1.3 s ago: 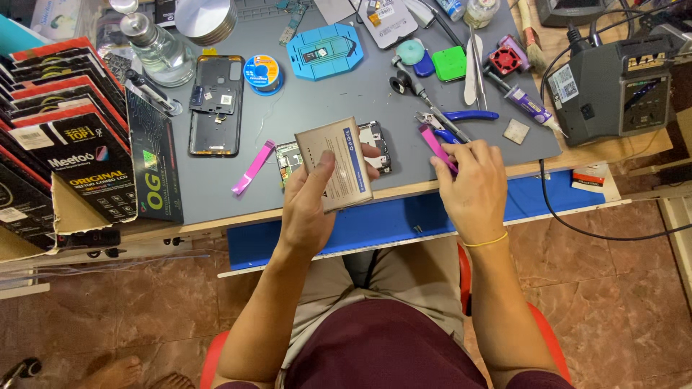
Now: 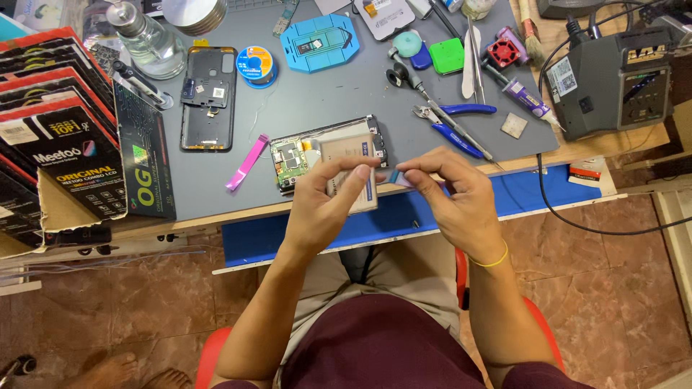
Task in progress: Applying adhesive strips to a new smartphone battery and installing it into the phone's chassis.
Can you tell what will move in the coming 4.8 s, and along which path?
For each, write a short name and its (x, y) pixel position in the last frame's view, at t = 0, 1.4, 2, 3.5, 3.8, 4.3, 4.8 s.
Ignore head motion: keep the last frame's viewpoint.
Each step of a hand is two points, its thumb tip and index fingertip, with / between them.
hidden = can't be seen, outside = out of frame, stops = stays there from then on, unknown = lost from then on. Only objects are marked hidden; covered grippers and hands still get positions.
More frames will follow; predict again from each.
silver smartphone battery: (349, 173) (342, 175) (344, 185) (330, 179) (331, 180) stops
pink adhesive strip with backing: (405, 180) (373, 161) (367, 165) (416, 207) (415, 208) (419, 204) (421, 205)
left hand: (367, 168)/(377, 155) (364, 173)/(369, 166) (348, 166)/(360, 163) (346, 207)/(341, 203) (341, 202)/(343, 202) (340, 200)/(362, 211) (345, 204)/(374, 210)
right hand: (403, 172)/(398, 169) (377, 170)/(379, 157) (371, 180)/(376, 160) (404, 207)/(412, 204) (401, 208)/(410, 204) (403, 204)/(417, 204) (406, 204)/(418, 205)

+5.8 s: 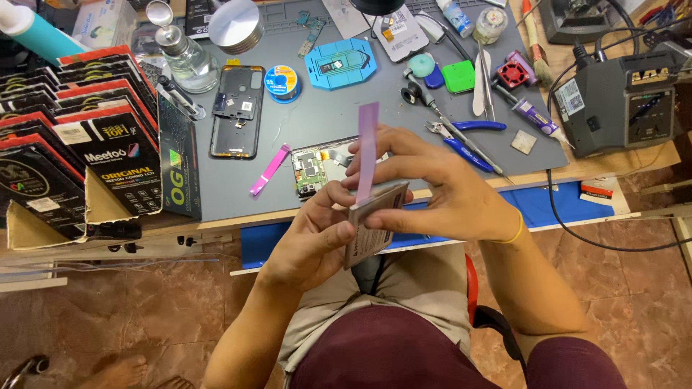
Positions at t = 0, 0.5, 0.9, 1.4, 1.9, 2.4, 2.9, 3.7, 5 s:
silver smartphone battery: (374, 221) (362, 223) (361, 229) (355, 226) (346, 182) (362, 174) (356, 159) (315, 144) (354, 146)
pink adhesive strip with backing: (368, 149) (385, 177) (388, 216) (357, 212) (316, 173) (326, 187) (329, 183) (306, 165) (351, 170)
left hand: (349, 227)/(347, 207) (336, 221)/(339, 197) (336, 220)/(338, 203) (324, 205)/(333, 186) (306, 188)/(317, 150) (315, 181)/(326, 165) (315, 180)/(312, 155) (287, 166)/(270, 147) (331, 182)/(316, 165)
right hand: (368, 224)/(353, 188) (356, 221)/(345, 189) (357, 219)/(344, 192) (359, 264)/(328, 178) (373, 183)/(390, 131) (382, 164)/(401, 131) (349, 178)/(388, 113) (403, 213)/(397, 209) (367, 153)/(371, 158)

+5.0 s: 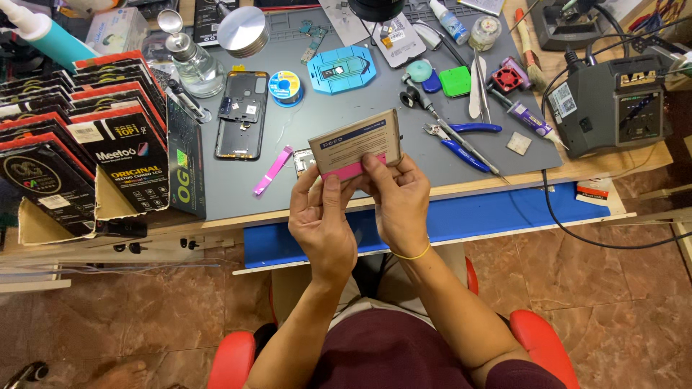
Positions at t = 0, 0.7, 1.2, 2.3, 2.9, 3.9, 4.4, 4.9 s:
silver smartphone battery: (356, 146) (351, 171) (344, 217) (288, 213) (281, 200) (288, 221) (285, 230) (276, 220)
pink adhesive strip with backing: (353, 169) (351, 191) (354, 236) hidden hidden (298, 204) (279, 223) (270, 220)
left hand: (333, 180)/(319, 164) (329, 208)/(316, 192) (369, 260)/(312, 197) (304, 226)/(275, 184) (296, 213)/(260, 171) (299, 239)/(297, 177) (256, 218)/(311, 222) (235, 202)/(302, 215)
right hand: (368, 152)/(372, 158) (386, 178)/(376, 194) (357, 220)/(345, 240) (317, 213)/(311, 211) (295, 213)/(307, 173) (301, 219)/(288, 190) (287, 209)/(275, 211) (289, 214)/(279, 217)

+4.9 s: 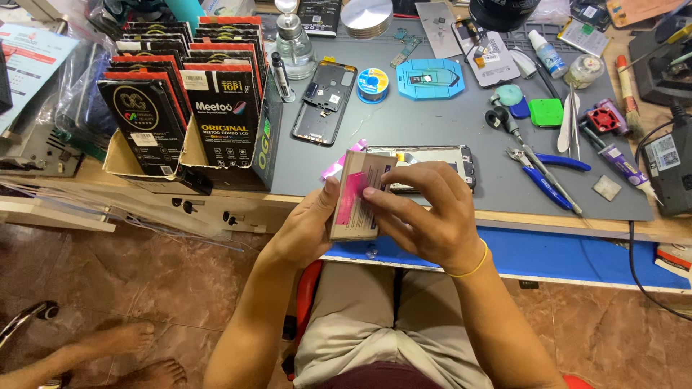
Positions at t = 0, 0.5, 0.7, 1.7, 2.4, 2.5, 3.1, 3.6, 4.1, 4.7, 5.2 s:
silver smartphone battery: (362, 196) (349, 180) (345, 178) (325, 161) (311, 151) (308, 151) (314, 153) (390, 208) (419, 242) (495, 175) (499, 173)
pink adhesive strip with backing: (350, 197) (340, 197) (337, 200) (388, 245) stops
left hand: (328, 168)/(388, 197) (312, 159)/(366, 158) (307, 158)/(365, 154) (281, 145)/(343, 140) (270, 141)/(330, 133) (269, 142)/(326, 133) (268, 146)/(331, 136) (403, 238)/(391, 181) (432, 271)/(427, 218) (411, 149)/(406, 147) (406, 145)/(403, 151)
right hand: (375, 193)/(368, 192) (362, 218)/(355, 217) (356, 224)/(352, 226) (442, 240)/(443, 230) (452, 214)/(446, 213) (445, 213)/(439, 213) (444, 211)/(439, 212) (446, 234)/(447, 183) (435, 270)/(427, 231) (507, 206)/(512, 179) (510, 204)/(516, 179)

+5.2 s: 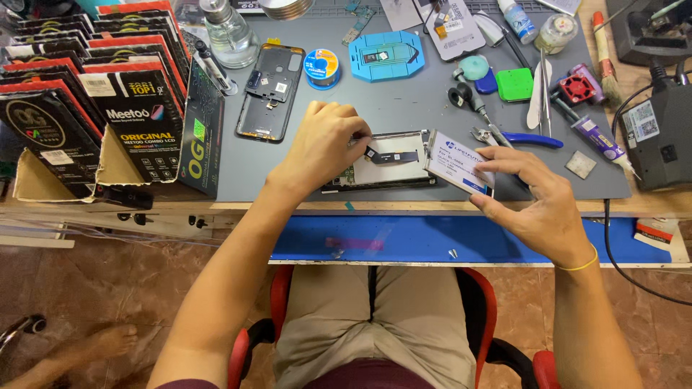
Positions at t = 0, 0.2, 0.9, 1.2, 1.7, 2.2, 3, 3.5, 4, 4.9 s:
silver smartphone battery: (461, 164) (458, 168) (460, 173) (459, 173) (462, 173) (450, 172) (395, 159) (387, 159) (426, 140) (401, 159)
left hand: (365, 136)/(362, 142) (365, 135)/(362, 141) (364, 137)/(362, 142) (365, 134)/(363, 142) (370, 138)/(370, 138) (358, 140)/(371, 132) (314, 144)/(326, 132) (321, 152)/(329, 147) (353, 140)/(349, 137) (364, 134)/(364, 138)
right hand: (474, 197)/(479, 170) (472, 200)/(478, 172) (473, 203)/(477, 177) (474, 204)/(478, 178) (477, 204)/(481, 178) (466, 202)/(469, 175) (417, 182)/(408, 158) (410, 179)/(399, 157) (448, 167)/(440, 141) (422, 185)/(414, 161)

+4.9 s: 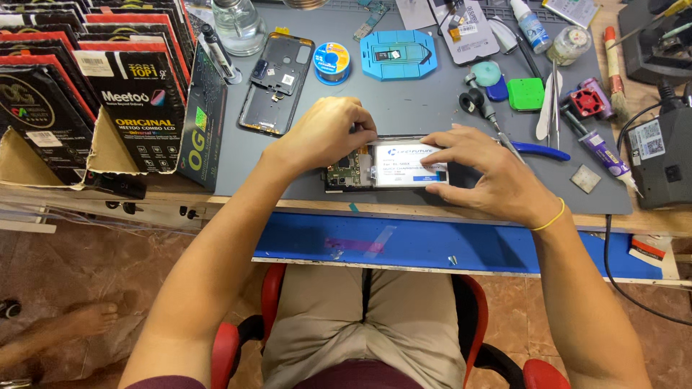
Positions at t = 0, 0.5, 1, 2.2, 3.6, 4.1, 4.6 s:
silver smartphone battery: (411, 161) (402, 161) (402, 160) (398, 162) (399, 162) (402, 164) (400, 182)
left hand: (372, 132)/(371, 136) (373, 131)/(371, 136) (372, 131)/(372, 135) (372, 131)/(369, 136) (359, 152)/(355, 120) (344, 185)/(328, 138) (364, 174)/(365, 143)
right hand: (432, 189)/(425, 164) (422, 187)/(416, 165) (423, 183)/(413, 164) (422, 182)/(406, 164) (404, 200)/(404, 145) (407, 197)/(422, 130) (393, 227)/(432, 167)

